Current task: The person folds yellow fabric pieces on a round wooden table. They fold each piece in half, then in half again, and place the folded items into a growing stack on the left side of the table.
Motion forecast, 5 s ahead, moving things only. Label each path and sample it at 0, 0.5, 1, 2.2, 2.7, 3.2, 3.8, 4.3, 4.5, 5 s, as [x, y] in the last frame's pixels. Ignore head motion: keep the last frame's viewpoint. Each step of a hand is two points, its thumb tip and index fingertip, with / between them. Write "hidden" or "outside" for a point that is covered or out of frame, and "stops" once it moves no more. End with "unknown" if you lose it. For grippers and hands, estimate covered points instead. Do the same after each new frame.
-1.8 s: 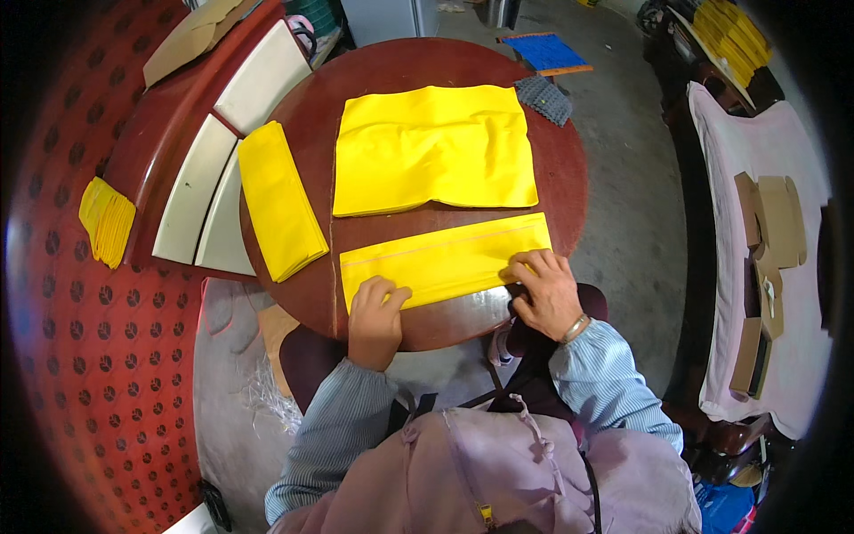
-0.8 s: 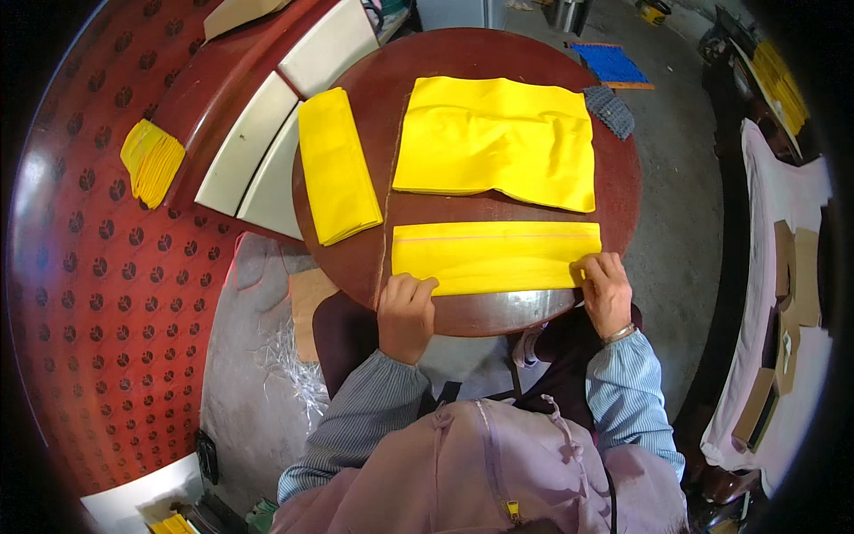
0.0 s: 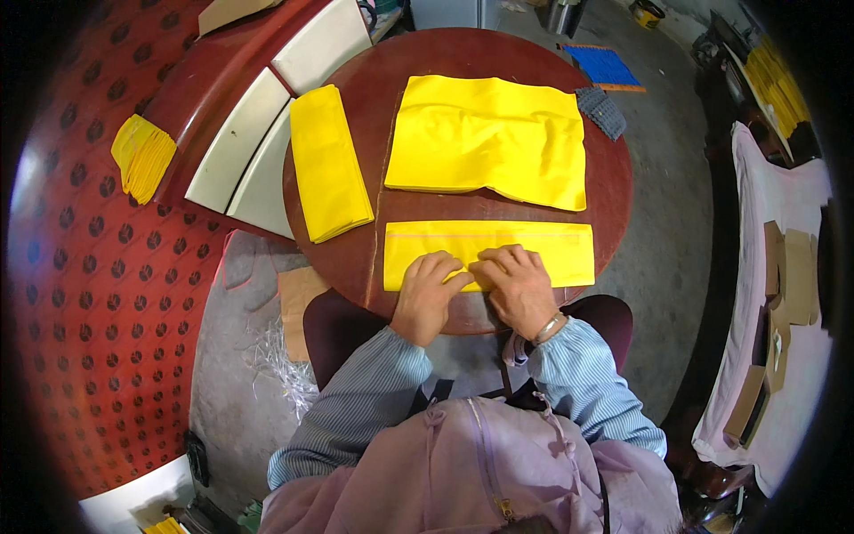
folded yellow fabric strip: [490, 255] [488, 259] [489, 258] [487, 260] [486, 260] [490, 260] [487, 263] [479, 262] [479, 262] [491, 299]
left hand: [448, 291]/[464, 277] [445, 292]/[452, 283] [465, 286]/[461, 279] [489, 278]/[473, 228] [498, 286]/[488, 238] [495, 285]/[488, 238] [498, 287]/[486, 232] [463, 284]/[416, 224] [462, 282]/[416, 221] [449, 285]/[442, 214]
right hand: [494, 289]/[479, 269] [543, 301]/[544, 282] [573, 284]/[577, 274] [504, 301]/[503, 285] [566, 291]/[572, 281] [517, 284]/[520, 254] [511, 271]/[546, 229] [526, 274]/[563, 230] [546, 269]/[564, 235] [558, 304]/[550, 311]

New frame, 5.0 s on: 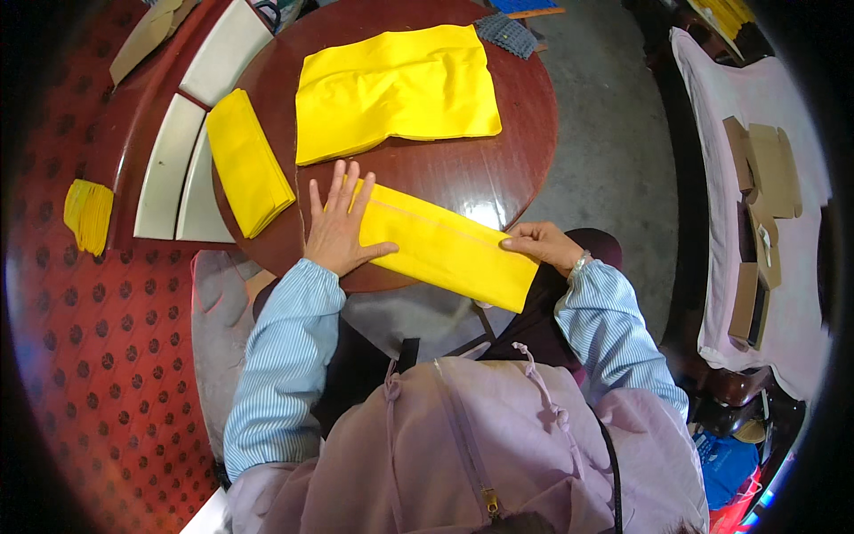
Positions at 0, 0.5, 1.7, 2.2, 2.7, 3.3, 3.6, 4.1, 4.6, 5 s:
folded yellow fabric strip: [434, 246] [442, 248] [254, 159] [252, 161] [251, 162] [249, 158] [244, 159] [238, 155] [248, 148] [249, 153]
left hand: [389, 243]/[362, 176] [430, 283]/[440, 266] [238, 157]/[240, 154] [234, 162]/[235, 157] [234, 159]/[230, 156] [263, 217]/[244, 209] [268, 217]/[249, 210] [297, 157]/[256, 149] [319, 154]/[275, 149] [321, 162]/[270, 153]
right hand: [505, 234]/[501, 244] [514, 251]/[504, 251] [290, 187]/[297, 189] [288, 200]/[301, 203] [296, 202]/[302, 189] [303, 193]/[310, 184] [309, 190]/[314, 181] [453, 149]/[452, 150] [274, 158]/[268, 150] [444, 75]/[440, 60]

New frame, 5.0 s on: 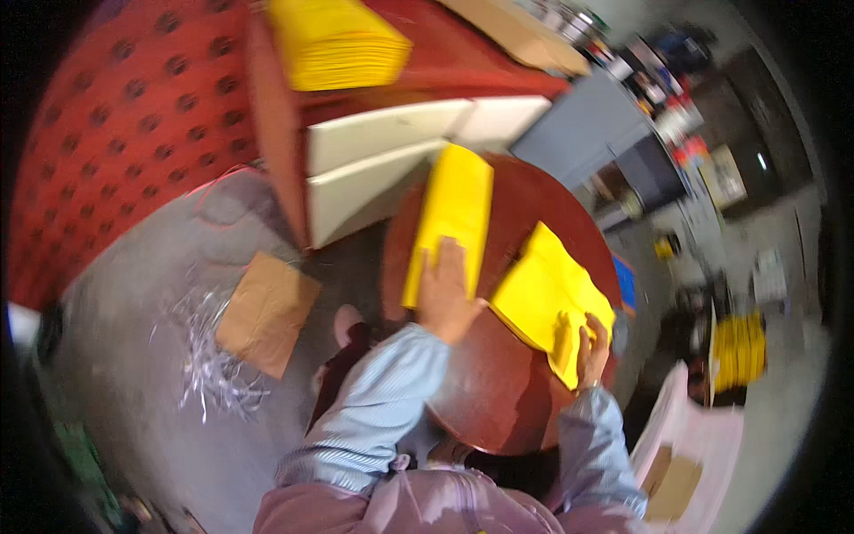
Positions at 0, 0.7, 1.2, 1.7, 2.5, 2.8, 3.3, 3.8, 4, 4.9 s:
stack of flat yellow fabric sheets: [554, 299] [554, 299] [554, 299] [555, 319] stops
left hand: [480, 301]/[460, 247] [450, 294]/[445, 241] [557, 384]/[578, 372] [527, 382]/[559, 375] [533, 381]/[551, 375] [534, 380]/[549, 376] [533, 385]/[549, 377] [541, 380]/[546, 373] stops
right hand: [582, 331]/[588, 319] [603, 344]/[608, 341] [581, 381]/[588, 367] [550, 414]/[562, 399] [552, 402]/[554, 394] stops

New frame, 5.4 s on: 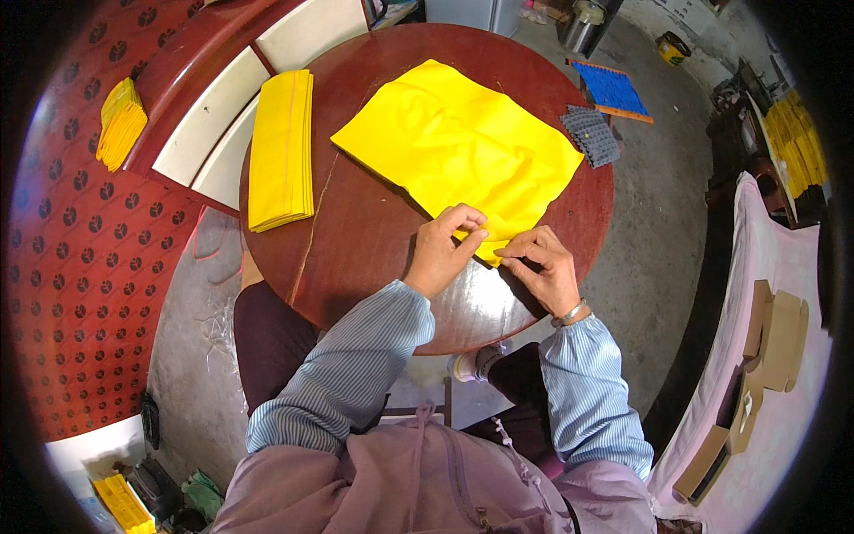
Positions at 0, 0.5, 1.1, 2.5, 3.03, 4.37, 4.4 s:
left hand: [480, 233]/[478, 224] [477, 249]/[484, 227] [478, 240]/[481, 224] [478, 236]/[481, 220] [481, 239]/[482, 222] [479, 250]/[489, 227] [479, 251]/[489, 227]

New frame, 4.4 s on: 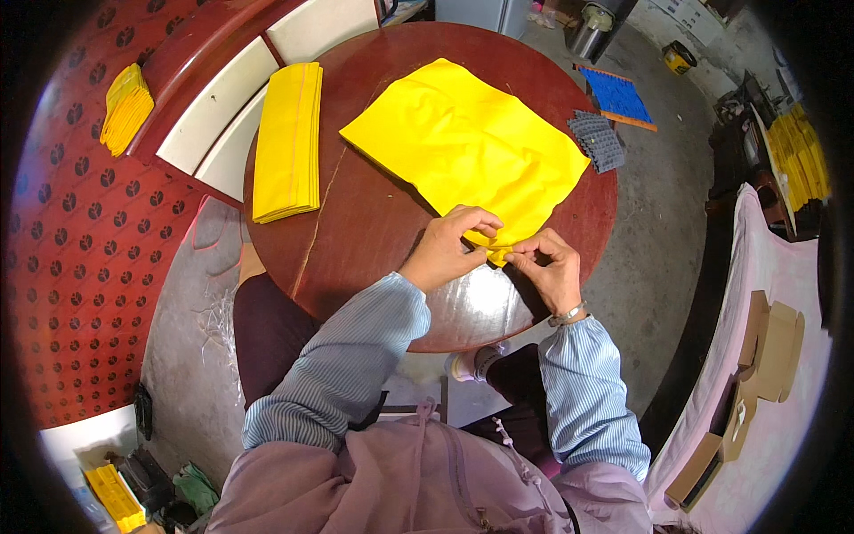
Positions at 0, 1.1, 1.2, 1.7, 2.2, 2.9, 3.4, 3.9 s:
left hand: [484, 251]/[494, 227] [485, 255]/[494, 227] [484, 255]/[494, 227] [490, 247]/[490, 225] [489, 242]/[489, 225] [488, 232]/[489, 221] [483, 242]/[490, 237] [488, 240]/[488, 234]
right hand: [508, 258]/[514, 247] [508, 257]/[513, 248] [508, 257]/[512, 247] [512, 243]/[517, 239] [596, 168]/[605, 151] [512, 267]/[511, 252] [508, 259]/[515, 249] [510, 261]/[520, 250]

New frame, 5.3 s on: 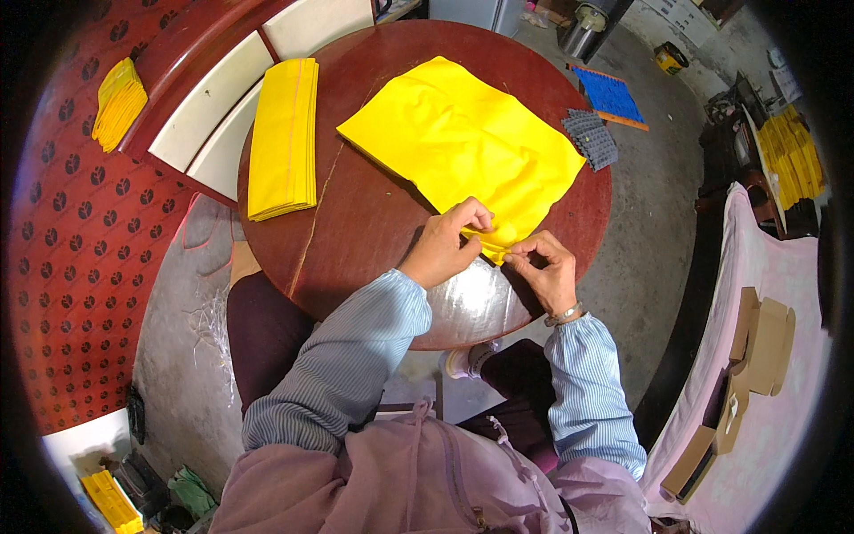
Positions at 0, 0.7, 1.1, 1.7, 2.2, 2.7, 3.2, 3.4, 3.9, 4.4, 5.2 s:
right hand: [507, 258]/[513, 250] [507, 257]/[512, 248] [508, 258]/[513, 248] [507, 257]/[513, 248] [507, 257]/[512, 249] [509, 258]/[512, 246] [507, 258]/[511, 249] [506, 257]/[511, 244] [506, 259]/[512, 251] [506, 259]/[511, 250] [588, 168]/[595, 154]

